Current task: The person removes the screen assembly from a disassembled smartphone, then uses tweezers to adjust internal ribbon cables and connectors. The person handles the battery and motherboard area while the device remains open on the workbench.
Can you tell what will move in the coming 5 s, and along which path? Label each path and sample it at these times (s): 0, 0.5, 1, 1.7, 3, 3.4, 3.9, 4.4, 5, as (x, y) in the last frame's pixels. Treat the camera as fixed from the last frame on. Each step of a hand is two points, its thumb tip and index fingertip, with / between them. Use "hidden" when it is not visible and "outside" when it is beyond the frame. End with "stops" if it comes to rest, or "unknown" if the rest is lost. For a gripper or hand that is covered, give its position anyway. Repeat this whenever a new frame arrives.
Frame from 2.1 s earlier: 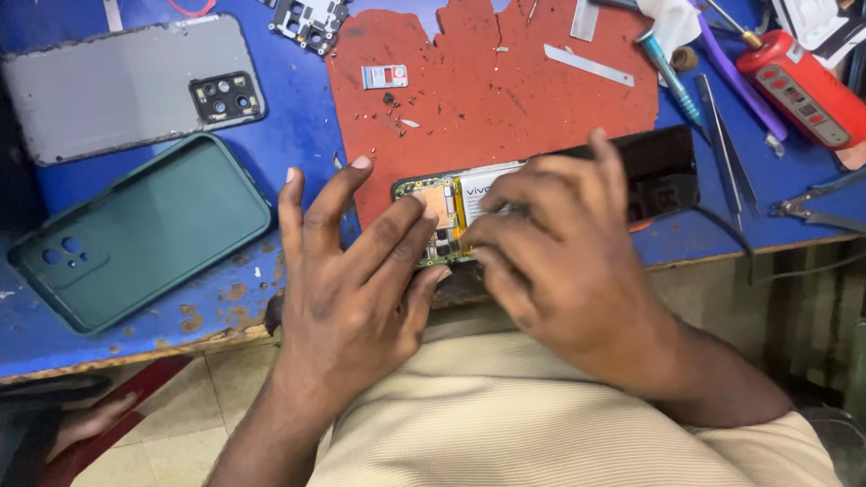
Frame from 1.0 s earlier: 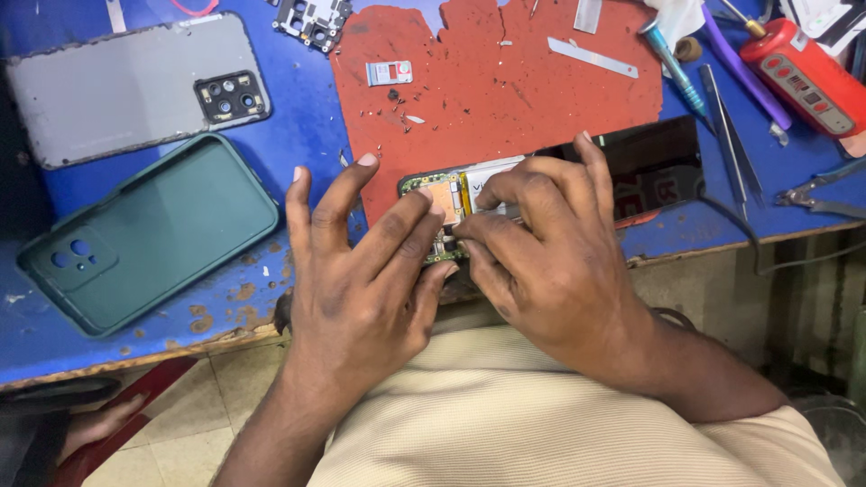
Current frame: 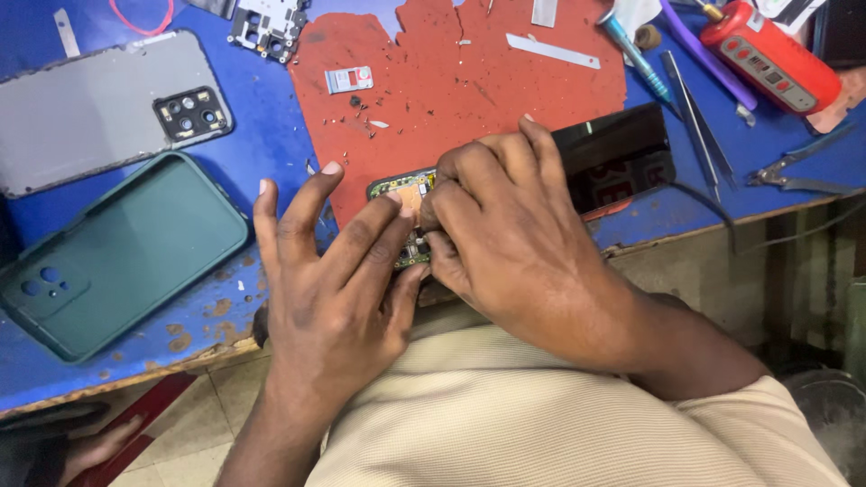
black phone screen assembly: (602, 162) (582, 174) (707, 35) (678, 17) stops
black charging cable: (704, 202) (704, 202) (704, 202) (599, 179) (600, 155) stops
left hand: (417, 271)/(409, 219) (423, 273)/(413, 219) (428, 270)/(414, 215) (425, 275)/(407, 206) (442, 263)/(408, 172) (447, 265)/(412, 173) (453, 264)/(417, 171) (442, 267)/(391, 161) (437, 267)/(405, 175)
right hand: (436, 242)/(440, 204) (574, 239)/(585, 185) (646, 110)/(689, 33) (610, 185)/(609, 149) (458, 202)/(452, 178) (490, 189)/(457, 181) (502, 182)/(459, 177) (457, 199)/(441, 185) (574, 60)/(576, 52)

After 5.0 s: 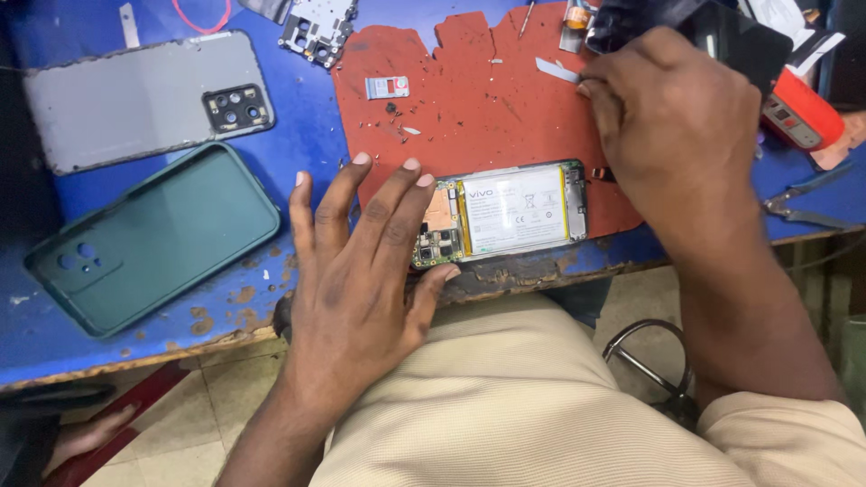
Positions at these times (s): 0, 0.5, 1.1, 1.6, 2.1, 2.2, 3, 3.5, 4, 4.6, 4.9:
silver snap-off knife blade: (571, 76) (562, 101) (557, 162) (587, 221) (555, 226) (538, 237) (487, 260) (488, 260) (522, 226) (485, 234) (484, 232)
left hand: (445, 273)/(422, 181) (445, 269)/(419, 182) (509, 173)/(512, 162) (371, 164)/(403, 135) (479, 274)/(476, 228) (466, 275)/(478, 231) (416, 278)/(421, 249) (449, 274)/(435, 191) (464, 285)/(474, 240) (462, 293)/(478, 248) (460, 296)/(483, 246)
right hand: (591, 84)/(593, 77) (585, 102)/(588, 89) (565, 171)/(571, 163) (609, 218)/(625, 209) (565, 233)/(596, 229) (550, 239)/(569, 222) (507, 267)/(496, 258) (505, 266)/(495, 255) (523, 225)/(531, 208) (496, 242)/(495, 217) (498, 243)/(491, 214)

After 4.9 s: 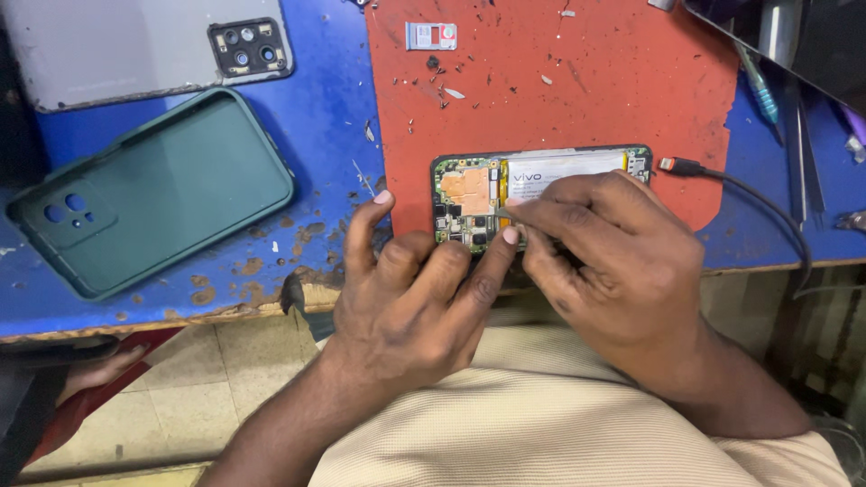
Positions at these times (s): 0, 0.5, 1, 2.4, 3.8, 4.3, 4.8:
silver snap-off knife blade: (511, 214) (509, 215) (509, 218) (508, 218) (675, 116) stops
long metal tweezers: (804, 152) (804, 152) (804, 152) (804, 152) hidden (653, 220) (651, 253)
right hand: (527, 228)/(524, 197) (524, 231)/(519, 199) (522, 234)/(515, 205) (526, 233)/(522, 205) (822, 225)/(851, 217) (597, 231)/(635, 201) (596, 264)/(648, 233)

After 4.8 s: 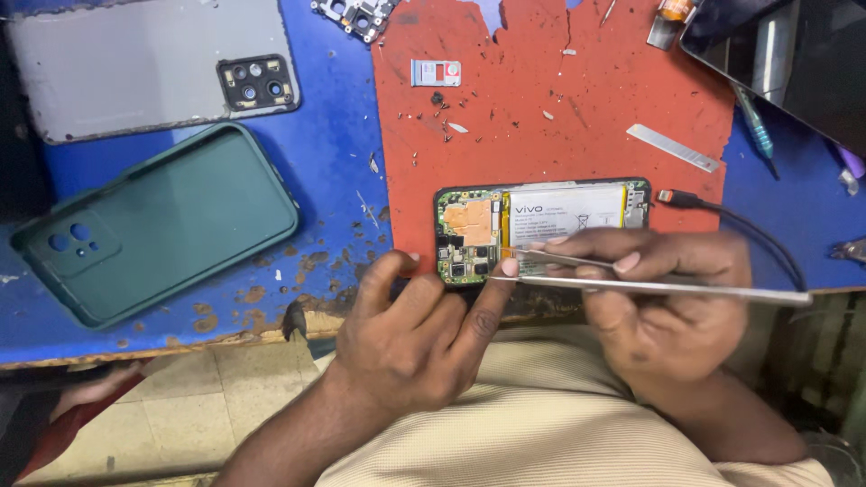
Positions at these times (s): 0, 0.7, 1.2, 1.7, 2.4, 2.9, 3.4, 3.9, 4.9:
long metal tweezers: (649, 281) (634, 298) (635, 297) (637, 298) (636, 288) (633, 287) (657, 273) (643, 281) (644, 277)
right hand: (595, 288)/(646, 257) (575, 303)/(624, 272) (581, 300)/(629, 273) (587, 298)/(631, 273) (580, 287)/(624, 267) (580, 289)/(622, 269) (602, 281)/(621, 258) (594, 281)/(611, 262) (595, 286)/(612, 263)

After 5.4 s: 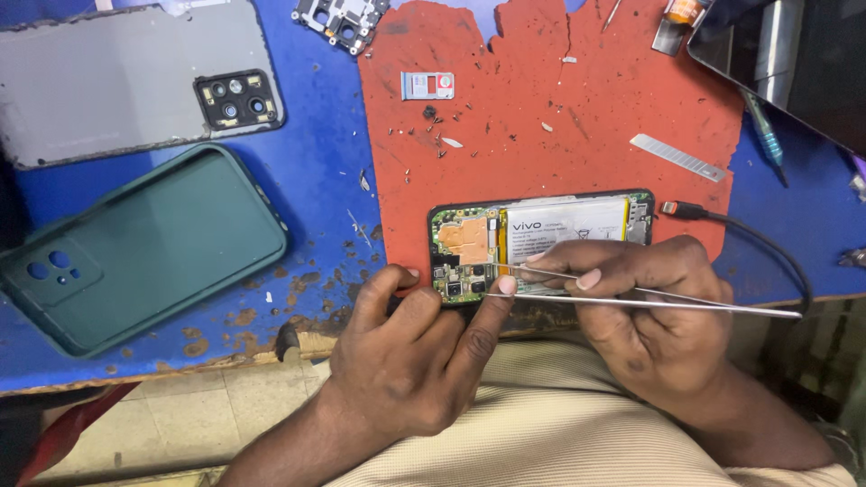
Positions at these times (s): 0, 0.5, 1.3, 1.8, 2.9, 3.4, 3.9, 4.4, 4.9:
long metal tweezers: (641, 298) (641, 295) (642, 290) (640, 290) (646, 252) (687, 251) (657, 267) (650, 264) (648, 241)
right hand: (582, 294)/(608, 272) (581, 290)/(606, 270) (585, 287)/(603, 268) (581, 291)/(602, 269) (604, 265)/(617, 241) (601, 269)/(649, 232) (570, 279)/(599, 255) (561, 275)/(589, 258) (572, 264)/(591, 238)

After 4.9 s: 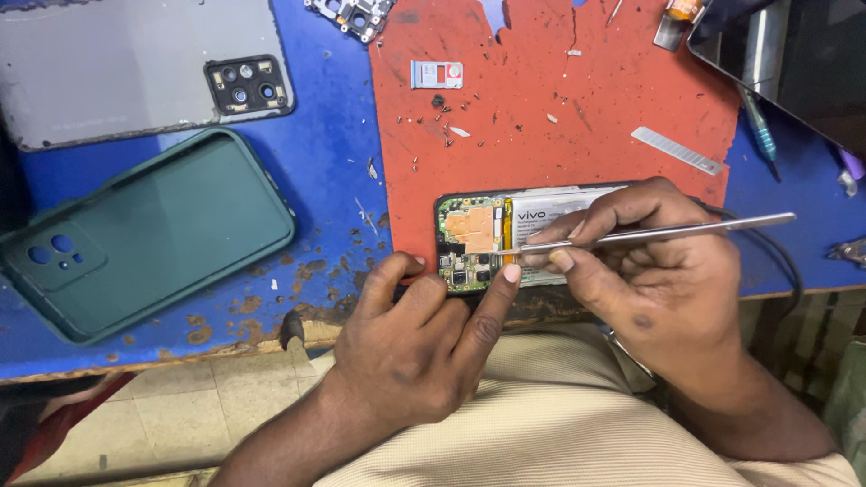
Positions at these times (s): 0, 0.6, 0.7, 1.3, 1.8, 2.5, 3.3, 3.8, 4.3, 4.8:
long metal tweezers: (644, 235) (643, 237) (646, 238) (642, 243) (640, 259) (669, 280) (671, 263) (661, 266) (678, 276) (699, 296)
left hand: (473, 316)/(507, 265) (473, 316)/(507, 264) (470, 317)/(507, 266) (460, 327)/(485, 292) (448, 313)/(472, 285) (453, 306)/(468, 275) (475, 267)/(479, 249) (467, 269)/(475, 255) (319, 315)/(325, 309) (331, 218)/(326, 216)
right hand: (569, 259)/(588, 233) (571, 262)/(592, 239) (572, 265)/(594, 241) (565, 270)/(593, 241) (565, 280)/(582, 256) (580, 276)/(615, 256) (582, 257)/(625, 239) (573, 262)/(616, 241) (592, 265)/(640, 243) (627, 276)/(689, 260)

